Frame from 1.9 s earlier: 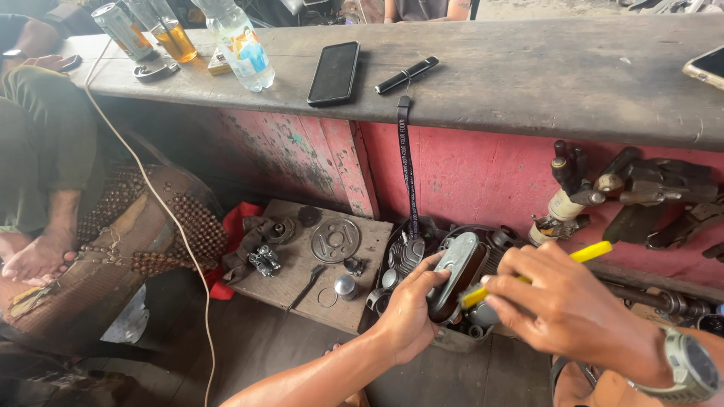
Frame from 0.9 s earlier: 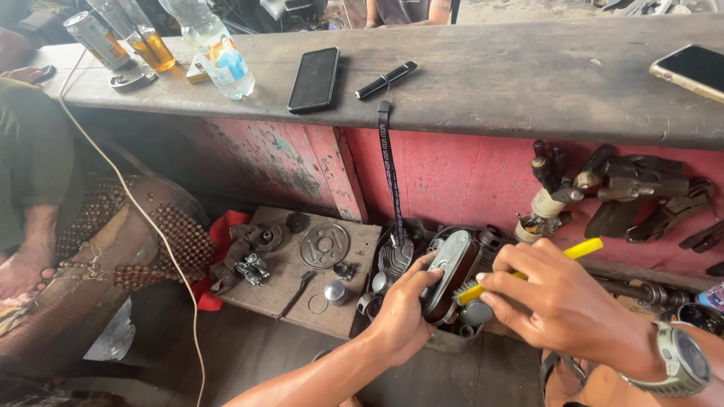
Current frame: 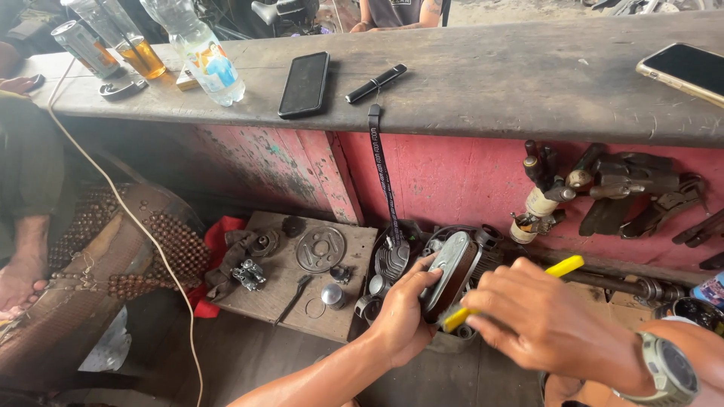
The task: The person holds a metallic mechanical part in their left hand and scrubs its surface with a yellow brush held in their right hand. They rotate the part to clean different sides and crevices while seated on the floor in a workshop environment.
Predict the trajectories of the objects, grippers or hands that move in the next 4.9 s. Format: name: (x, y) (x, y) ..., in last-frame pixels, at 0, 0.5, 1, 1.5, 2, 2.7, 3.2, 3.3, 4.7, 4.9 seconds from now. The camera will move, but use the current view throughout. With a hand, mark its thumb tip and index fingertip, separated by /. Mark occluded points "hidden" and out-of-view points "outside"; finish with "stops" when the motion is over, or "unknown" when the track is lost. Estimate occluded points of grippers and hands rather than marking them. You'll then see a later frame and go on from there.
yellow brush: (511, 294) (524, 278) (515, 290) (531, 272) (510, 296) (513, 295) (534, 267) (540, 261) (569, 247) (547, 260)
left hand: (437, 271)/(447, 254) (439, 272)/(450, 252) (441, 271)/(450, 255) (443, 267)/(454, 256) (446, 263)/(455, 255) (446, 263)/(455, 255) (447, 263)/(453, 257) (447, 262)/(454, 255) (452, 274)/(455, 255) (456, 274)/(455, 252)
right hand: (469, 322)/(465, 306) (479, 304)/(493, 304) (473, 320)/(490, 319) (486, 299)/(496, 296) (469, 328)/(489, 330) (470, 325)/(485, 325) (486, 294)/(497, 290) (487, 292)/(499, 288) (513, 266)/(526, 264) (495, 286)/(511, 286)

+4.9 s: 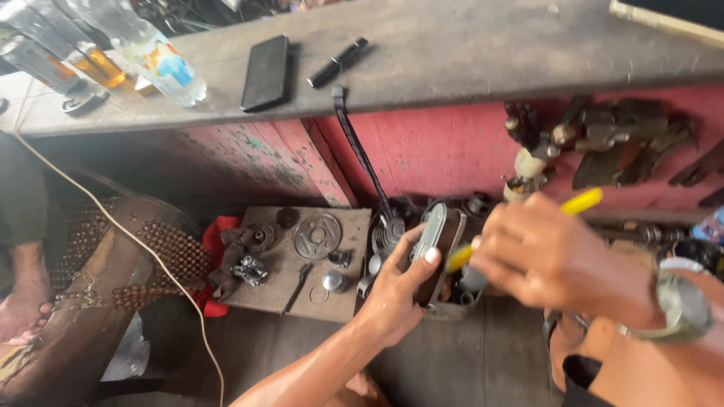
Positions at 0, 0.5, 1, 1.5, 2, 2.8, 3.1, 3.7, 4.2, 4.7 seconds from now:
oval metal filter element: (438, 254) (437, 259) (437, 258) (433, 261) (438, 261) (439, 267) (429, 271) (412, 274) (417, 266) (420, 263)
yellow brush: (521, 230) (549, 208) (516, 247) (540, 220) (534, 230) (523, 247) (525, 234) (504, 240) (499, 234) (505, 237)
left hand: (435, 253)/(436, 229) (431, 256)/(440, 232) (430, 255)/(439, 233) (428, 258)/(436, 234) (427, 257)/(439, 234) (428, 261)/(448, 234) (417, 263)/(449, 241) (414, 282)/(422, 263) (427, 280)/(420, 250) (431, 274)/(430, 243)
right hand: (472, 261)/(488, 259) (490, 236)/(504, 232) (467, 275)/(487, 275) (487, 247)/(500, 246) (480, 260)/(495, 257) (477, 276)/(490, 271) (480, 262)/(488, 254) (465, 270)/(470, 260) (463, 266)/(468, 256) (470, 269)/(474, 258)

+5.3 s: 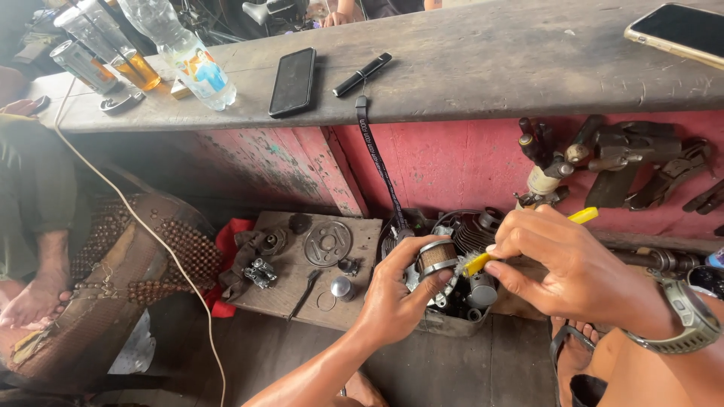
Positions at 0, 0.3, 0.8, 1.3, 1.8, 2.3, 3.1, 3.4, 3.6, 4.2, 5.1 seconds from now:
oval metal filter element: (438, 259) (440, 256) (445, 258) (428, 253) (426, 262) (424, 254) (439, 246) (442, 242) (433, 236) (439, 240) (436, 241)
yellow brush: (529, 241) (530, 240) (521, 246) (540, 221) (529, 224) (507, 248) (522, 233) (510, 248) (530, 220) (511, 246) (527, 228)
left hand: (449, 271)/(446, 241) (453, 271)/(450, 239) (442, 278)/(454, 242) (440, 264)/(436, 231) (430, 273)/(432, 238) (411, 279)/(429, 235) (440, 262)/(431, 238) (429, 269)/(429, 245) (433, 260)/(415, 240) (426, 271)/(421, 245) (436, 261)/(415, 246)
right hand: (492, 268)/(497, 260) (493, 268)/(500, 260) (481, 276)/(486, 264) (498, 246)/(509, 241) (482, 253)/(491, 248) (464, 277)/(470, 272) (479, 257)/(484, 247) (471, 271)/(478, 261) (484, 242)/(492, 233) (469, 270)/(476, 261) (483, 249)/(492, 244)

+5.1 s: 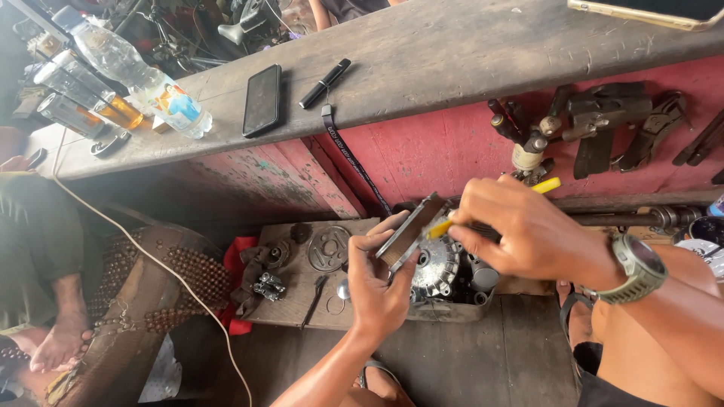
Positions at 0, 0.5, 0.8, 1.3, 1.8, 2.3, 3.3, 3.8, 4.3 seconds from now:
yellow brush: (492, 208) (494, 206) (490, 215) (506, 195) (509, 200) (493, 221) (495, 221) (510, 204) (501, 214)
left hand: (412, 252)/(389, 241) (411, 253)/(384, 244) (417, 249)/(389, 245) (428, 248)/(417, 212) (423, 250)/(407, 230) (422, 249)/(405, 230) (419, 254)/(410, 204) (430, 243)/(412, 201) (425, 246)/(413, 207)
right hand: (454, 234)/(462, 228) (463, 223)/(470, 225) (459, 239)/(465, 233) (467, 215)/(467, 208) (469, 216)/(473, 210) (458, 243)/(461, 238) (453, 242)/(460, 239) (467, 223)/(470, 218) (460, 234)/(463, 230)

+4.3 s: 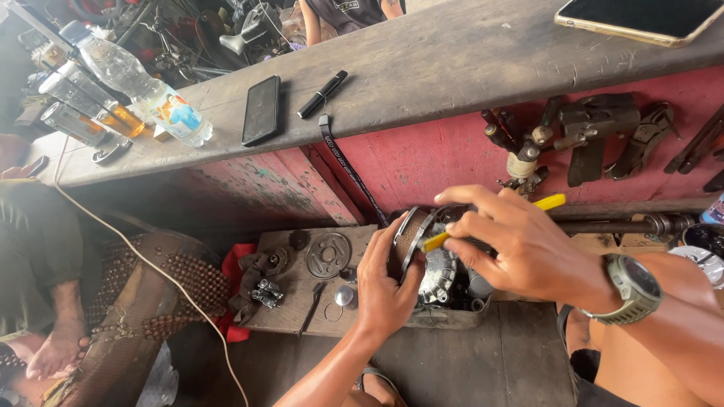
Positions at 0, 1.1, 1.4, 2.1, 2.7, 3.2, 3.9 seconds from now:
yellow brush: (491, 223) (504, 208) (507, 210) (507, 214) (504, 210) (494, 222) (492, 217)
left hand: (419, 253)/(406, 216) (418, 254)/(410, 220) (417, 255)/(410, 222) (426, 252)/(416, 220) (425, 256)/(419, 224) stops
right hand: (452, 242)/(455, 238) (465, 230)/(467, 220) (466, 231)/(468, 224) (464, 235)/(467, 228) (468, 237)/(468, 230) (463, 252)/(464, 246) (464, 246)/(462, 238)

